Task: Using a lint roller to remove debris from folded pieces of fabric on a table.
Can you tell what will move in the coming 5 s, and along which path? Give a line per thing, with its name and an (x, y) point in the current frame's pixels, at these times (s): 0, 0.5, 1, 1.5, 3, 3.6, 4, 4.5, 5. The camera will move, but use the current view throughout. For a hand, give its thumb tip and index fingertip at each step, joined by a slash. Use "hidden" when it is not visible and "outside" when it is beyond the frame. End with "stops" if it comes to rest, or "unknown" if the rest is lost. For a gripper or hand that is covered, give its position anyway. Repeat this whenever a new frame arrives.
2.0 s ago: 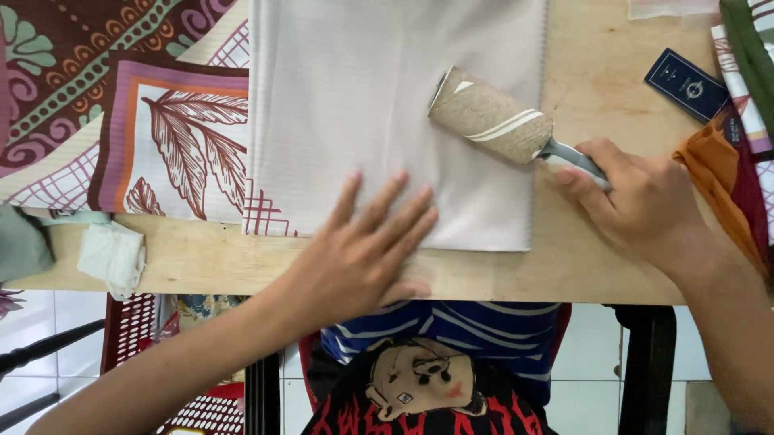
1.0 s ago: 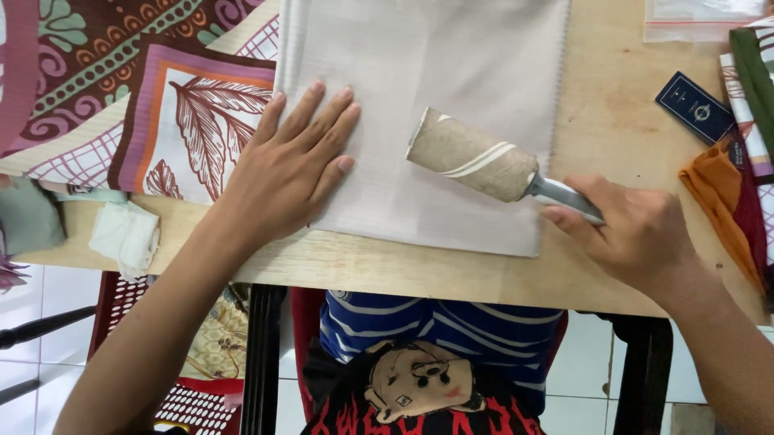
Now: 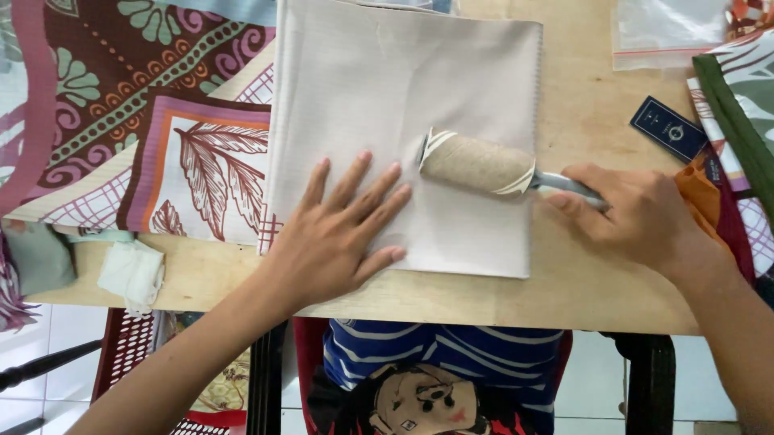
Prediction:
lint roller with grey-white handle: (503, 170) (538, 33) (518, 64) (582, 31) (610, 91) (363, 213) (406, 226) (638, 155) (639, 159)
pale pink scarf with leaf print and patterned border: (302, 127) (302, 127) (302, 127) (302, 127) (302, 127) (302, 127) (302, 127) (302, 127) (340, 156)
left hand: (405, 256)/(412, 186) (404, 258)/(404, 189) (321, 214)/(318, 152) (369, 234)/(355, 158) (395, 144)/(398, 98) (321, 93)/(335, 46) (322, 93)/(320, 33) (319, 43)/outside (540, 37)/(524, 26)
right hand: (554, 201)/(564, 182) (580, 78)/(601, 89) (558, 111)/(559, 135) (598, 85)/(582, 117) (599, 160)/(603, 217) (403, 260)/(430, 239) (456, 278)/(472, 248) (557, 238)/(595, 254) (543, 231)/(576, 239)

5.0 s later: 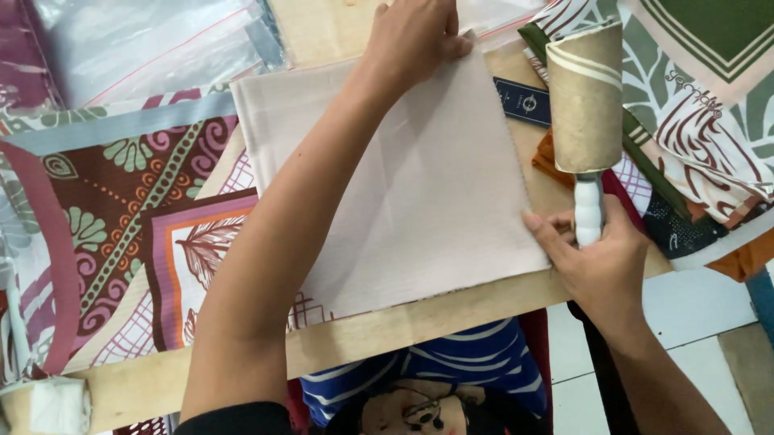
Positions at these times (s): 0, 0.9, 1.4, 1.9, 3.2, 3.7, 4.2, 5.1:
lint roller with grey-white handle: (587, 130) (592, 144) (675, 139) (767, 192) (293, 234) (46, 259) (219, 164) (391, 42)
pale pink scarf with leaf print and patterned border: (327, 205) (337, 201) (338, 208) (326, 201) (240, 215) (155, 251) (287, 186) (312, 182)
left hand: (464, 43)/(446, 39) (509, 20)/(484, 24) unknown
right hand: (527, 220)/(559, 217) (545, 257)/(569, 247) (567, 264)/(606, 247) (567, 289)/(636, 285) (230, 407)/(268, 374) (77, 413)/(100, 374) (246, 259)/(262, 232) (379, 129)/(407, 104)

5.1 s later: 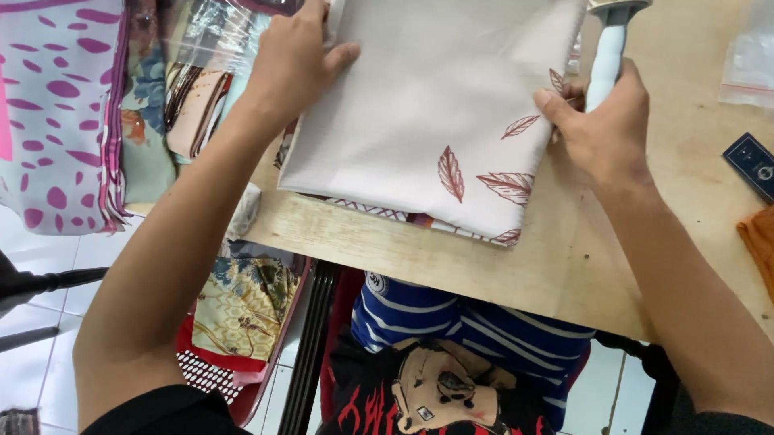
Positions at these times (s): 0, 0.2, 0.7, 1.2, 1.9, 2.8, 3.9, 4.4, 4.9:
lint roller with grey-white handle: (618, 14) (683, 20) (646, 131) (614, 132) (627, 144) (640, 75) (547, 120) (602, 66) (540, 119)
pale pink scarf with leaf print and patterned border: (429, 109) (470, 116) (474, 121) (477, 114) (485, 118) (473, 120) stops
left hand: (355, 49)/(326, 32) (383, 51)/(359, 50) (369, 229)/(362, 169) (360, 205)/(367, 184) (365, 227)/(374, 202) (443, 222)/(414, 119) (484, 210)/(471, 121) stops
right hand: (540, 92)/(583, 83) (592, 91)/(635, 82) (573, 247)/(612, 216) (557, 248)/(590, 218) (575, 254)/(609, 231) (660, 132)/(686, 162) (594, 175)/(608, 190) (634, 124)/(650, 155) (584, 166)/(597, 171)

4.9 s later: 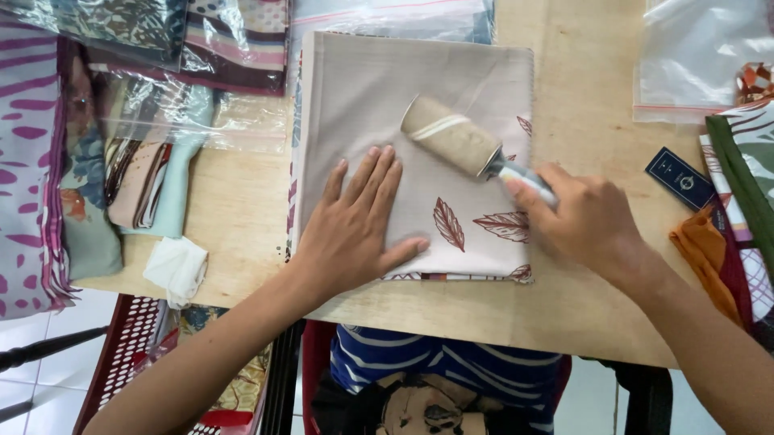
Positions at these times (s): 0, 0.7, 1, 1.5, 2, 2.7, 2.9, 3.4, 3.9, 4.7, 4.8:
lint roller with grey-white handle: (474, 150) (393, 100) (411, 35) (393, 19) (402, 125) (386, 216) (377, 221) (451, 225) (460, 231) (451, 279) (467, 259)
left hand: (426, 244)/(399, 161) (356, 140)/(312, 74) (355, 140)/(311, 74) (350, 144)/(333, 101) (301, 102)/(310, 80) (316, 117)/(321, 91) (318, 116)/(322, 91) (352, 153)/(358, 118) (377, 191)/(398, 153) (384, 196)/(396, 174) (387, 195)/(396, 174)
right hand: (518, 190)/(535, 193) (438, 129)/(464, 123) (456, 74)/(470, 59) (437, 59)/(465, 53) (453, 156)/(477, 146) (441, 239)/(461, 219) (429, 249)/(455, 236) (509, 261)/(520, 239) (512, 266)/(524, 241) (504, 300)/(515, 271) (523, 282)/(527, 253)

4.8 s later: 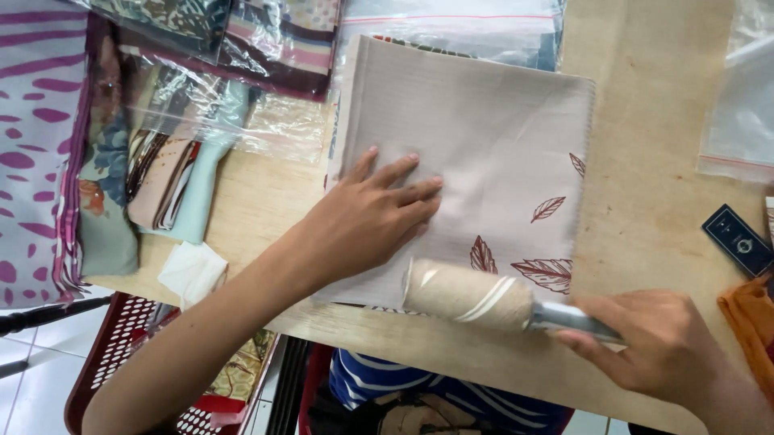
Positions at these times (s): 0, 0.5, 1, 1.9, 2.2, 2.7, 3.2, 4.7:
lint roller with grey-white handle: (502, 303) (611, 194) (604, 139) (768, 243) (753, 248) (722, 252) (663, 276) (630, 243)
pale pink scarf with leaf print and patterned border: (456, 184) (456, 184) (463, 159) (561, 255) (571, 257) (573, 262) stops
left hand: (428, 228)/(438, 205) (482, 307)/(490, 295) (458, 210)/(456, 204) (436, 205)/(453, 209) (482, 248)/(480, 202) (484, 234)/(490, 185) (560, 326)/(583, 257) (534, 224)/(537, 151)
right hand: (562, 340)/(569, 308) (652, 269)/(661, 287) (579, 227)/(572, 225) (671, 327)/(711, 333) (667, 330)/(696, 324) (667, 336)/(694, 350) (685, 359)/(702, 363) (660, 311)/(695, 331)

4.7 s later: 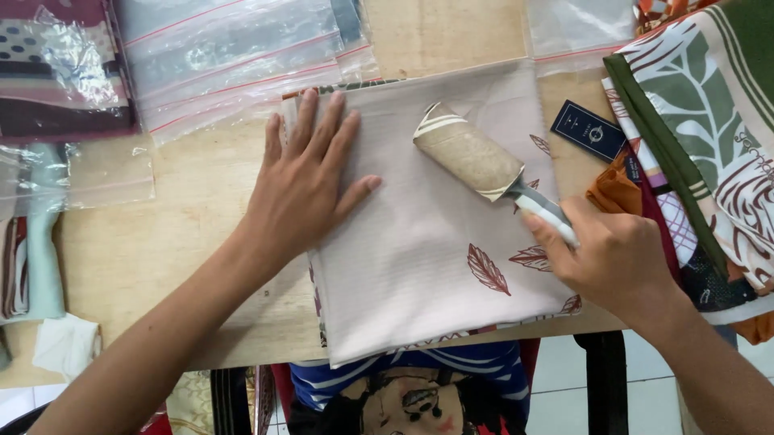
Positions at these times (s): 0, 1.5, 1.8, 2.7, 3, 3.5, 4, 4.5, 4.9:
lint roller with grey-white handle: (491, 168) (506, 304) (515, 157) (460, 84) (425, 93) (374, 128) (444, 127) (497, 156) (555, 83)
left hand: (377, 182)/(355, 110) (369, 177)/(348, 107) (377, 181)/(358, 115) (424, 367)/(447, 288) (370, 293)/(365, 254) (365, 287)/(342, 221) (329, 215)/(348, 180) (440, 283)/(460, 212) (444, 253)/(455, 197)
right hand: (533, 223)/(570, 232) (570, 327)/(573, 298) (568, 224)/(567, 238) (489, 117)/(496, 156) (471, 142)/(482, 168) (429, 135)/(485, 125) (508, 148)/(542, 149) (551, 196)/(599, 207) (590, 148)/(633, 173)

